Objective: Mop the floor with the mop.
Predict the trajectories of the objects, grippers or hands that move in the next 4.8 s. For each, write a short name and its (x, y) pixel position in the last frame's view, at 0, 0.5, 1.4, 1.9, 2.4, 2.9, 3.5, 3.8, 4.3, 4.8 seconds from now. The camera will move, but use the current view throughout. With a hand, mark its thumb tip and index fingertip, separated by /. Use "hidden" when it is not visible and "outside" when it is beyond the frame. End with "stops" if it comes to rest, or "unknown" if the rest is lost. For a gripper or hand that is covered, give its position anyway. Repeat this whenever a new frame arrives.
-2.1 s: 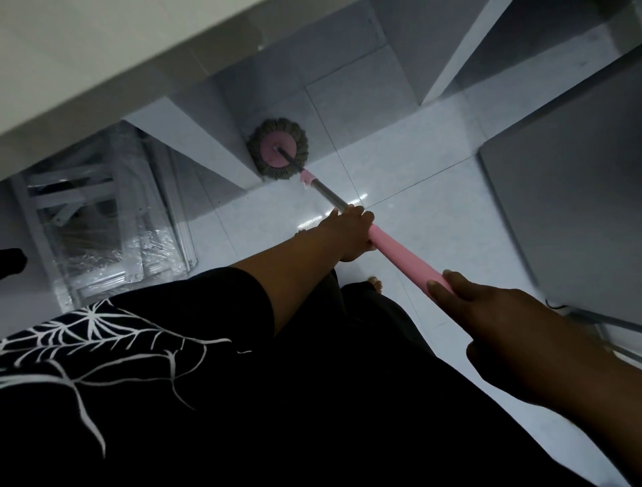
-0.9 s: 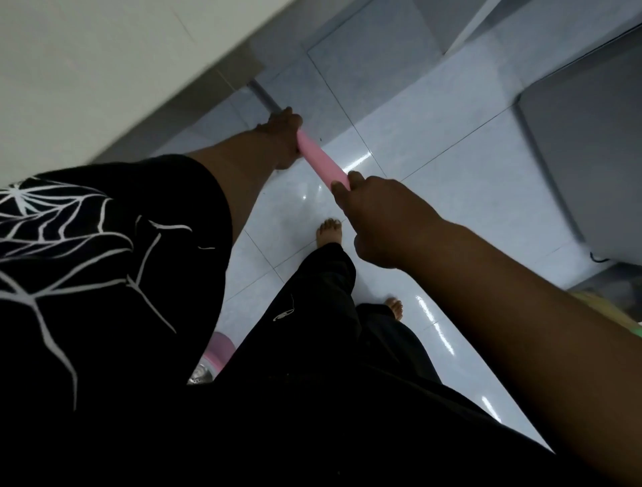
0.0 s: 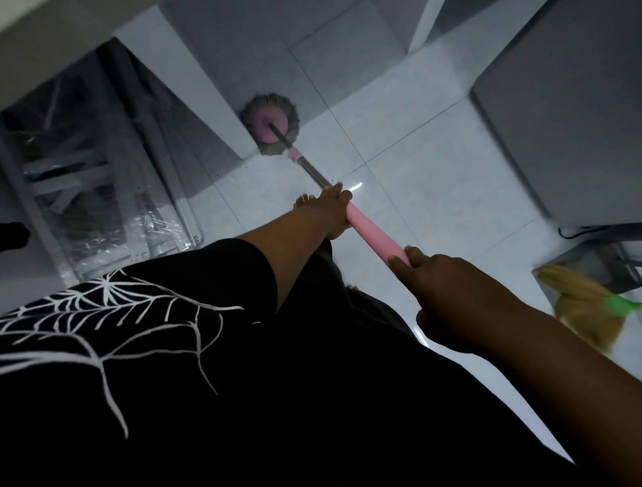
pink-handled spin mop: (317, 176) (311, 221) (285, 292) (250, 282) (201, 219) (144, 152) (209, 225) (268, 281) (279, 331) (346, 300)
left hand: (351, 223)/(346, 196) (359, 262)/(354, 239) (342, 307)/(333, 285) (312, 293)/(301, 274) (273, 241)/(264, 212) (212, 187)/(206, 160) (270, 243)/(260, 218) (327, 289)/(314, 267) (335, 318)/(323, 306) (394, 300)/(384, 284)
right hand: (423, 296)/(393, 256) (447, 376)/(397, 315) (443, 439)/(389, 384) (392, 394)/(345, 355) (314, 327)/(281, 298) (199, 237)/(188, 212) (325, 330)/(290, 277) (446, 392)/(391, 347) (477, 430)/(407, 388) (609, 472)/(525, 398)

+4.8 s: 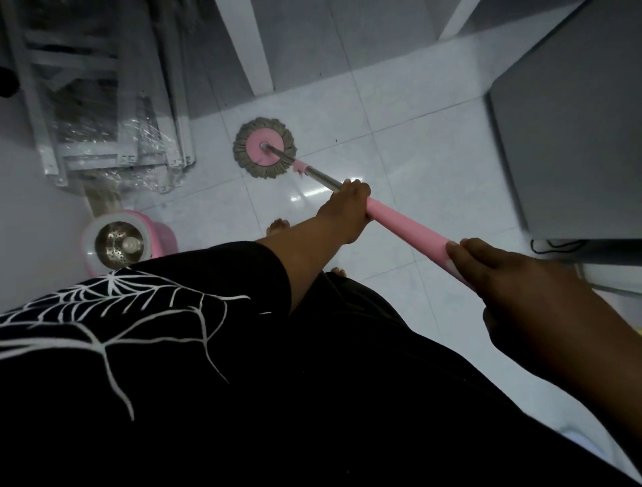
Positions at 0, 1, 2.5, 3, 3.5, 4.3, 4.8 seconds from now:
pink-handled spin mop: (325, 180) (309, 52) (410, 163) (456, 65) (433, 112) (427, 166) (482, 146)
left hand: (369, 213)/(363, 198) (332, 124)/(338, 106) (390, 223)/(405, 212) (406, 123)/(432, 119) (393, 169)/(420, 165) (379, 223)/(395, 219) (424, 190)/(441, 189)
right hand: (520, 327)/(465, 269) (364, 167)/(365, 121) (379, 304)/(412, 260) (403, 164)/(430, 142) (372, 224)/(404, 198) (297, 306)/(342, 272) (393, 230)/(428, 217)

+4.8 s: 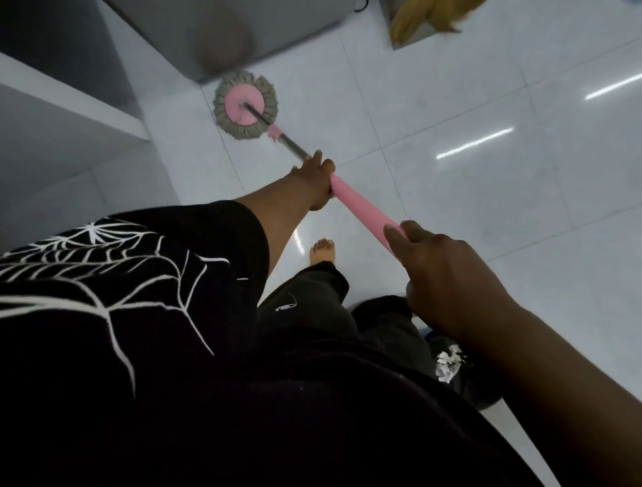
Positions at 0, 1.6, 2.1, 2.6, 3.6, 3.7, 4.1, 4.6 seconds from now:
pink-handled spin mop: (295, 149) (471, 134) hidden hidden outside outside outside outside
left hand: (333, 190)/(329, 167) (457, 186)/(460, 157) unknown
right hand: (414, 275)/(393, 230) (619, 272)/(593, 228) unknown

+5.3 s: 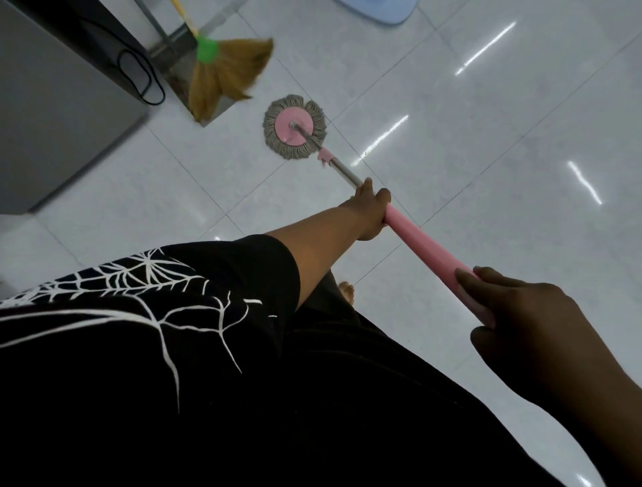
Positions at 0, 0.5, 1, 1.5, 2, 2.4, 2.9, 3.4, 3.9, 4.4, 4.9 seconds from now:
pink-handled spin mop: (347, 173) (340, 109) (361, 131) (248, 237) (111, 296) (92, 303) (184, 200) (236, 153) (158, 277) (121, 317) (227, 190)
left hand: (382, 220)/(380, 203) (380, 168)/(374, 153) (400, 161)/(386, 148) (307, 224)/(297, 216) (181, 258)/(171, 254) (160, 276)/(145, 270) (236, 168)/(214, 175) (277, 102)/(259, 118) (205, 223)/(186, 232) (178, 276)/(162, 281) (271, 168)/(250, 176)
right hand: (498, 349)/(462, 292) (503, 257)/(462, 203) (629, 197)/(556, 167) (470, 183)/(403, 185) (220, 210)/(184, 223) (181, 242)/(142, 249) (309, 33)/(264, 72) outside (241, 97)/(215, 147) (176, 220)/(149, 243) (318, 21)/(292, 63)

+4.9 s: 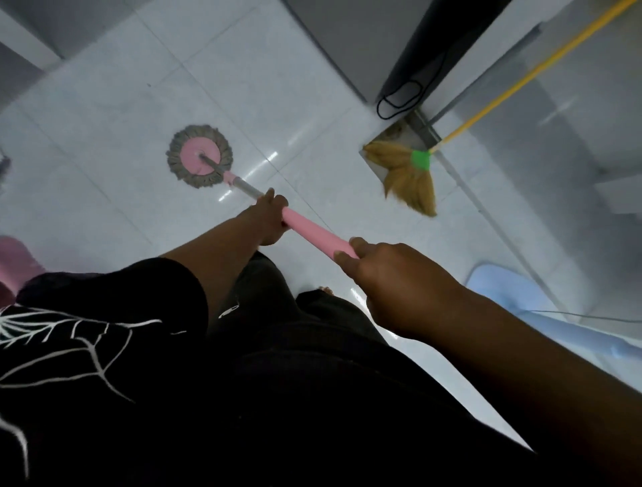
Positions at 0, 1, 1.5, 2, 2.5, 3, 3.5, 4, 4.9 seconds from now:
pink-handled spin mop: (249, 190) (100, 135) (129, 174) (244, 303) (191, 284) (52, 195) (44, 222) (143, 387) (12, 330)
left hand: (289, 226)/(284, 205) (166, 178)/(166, 162) (189, 219)/(188, 191) (297, 318)/(292, 297) (258, 299)/(253, 275) (136, 227)/(134, 207) (119, 259)/(120, 238) (220, 385)/(211, 361) (120, 331)/(115, 310)
right hand: (374, 281)/(345, 256) (172, 218)/(160, 200) (209, 277)/(194, 252) (396, 442)/(347, 399) (324, 404)/(289, 366) (123, 284)/(114, 264) (99, 340)/(89, 307) outside (101, 468)/(78, 419)

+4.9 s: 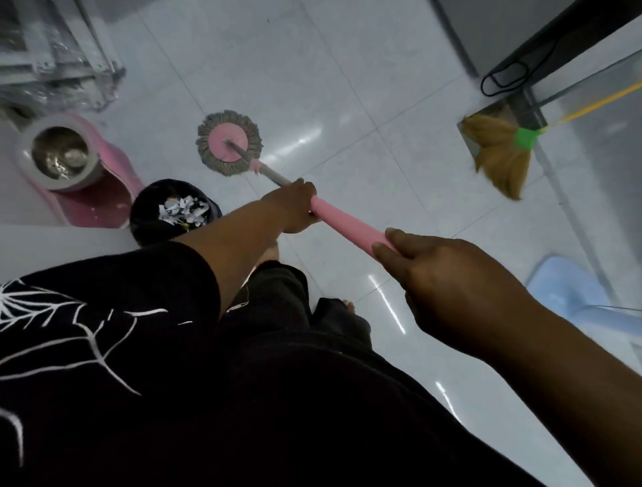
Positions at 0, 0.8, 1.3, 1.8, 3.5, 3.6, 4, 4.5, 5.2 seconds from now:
pink-handled spin mop: (276, 178) (223, 180) (296, 277) (248, 218) (382, 204) (387, 173) (364, 23) outside outside
left hand: (321, 215)/(310, 197) (274, 221)/(262, 204) (347, 300)/(331, 275) (311, 242)/(298, 223) (396, 253)/(402, 232) (391, 223)/(397, 205) (378, 102)/(384, 83) (378, 17)/(384, 6) outside
right hand: (427, 286)/(389, 247) (351, 301)/(326, 273) (479, 422)/(428, 382) (425, 313)/(383, 292) unknown

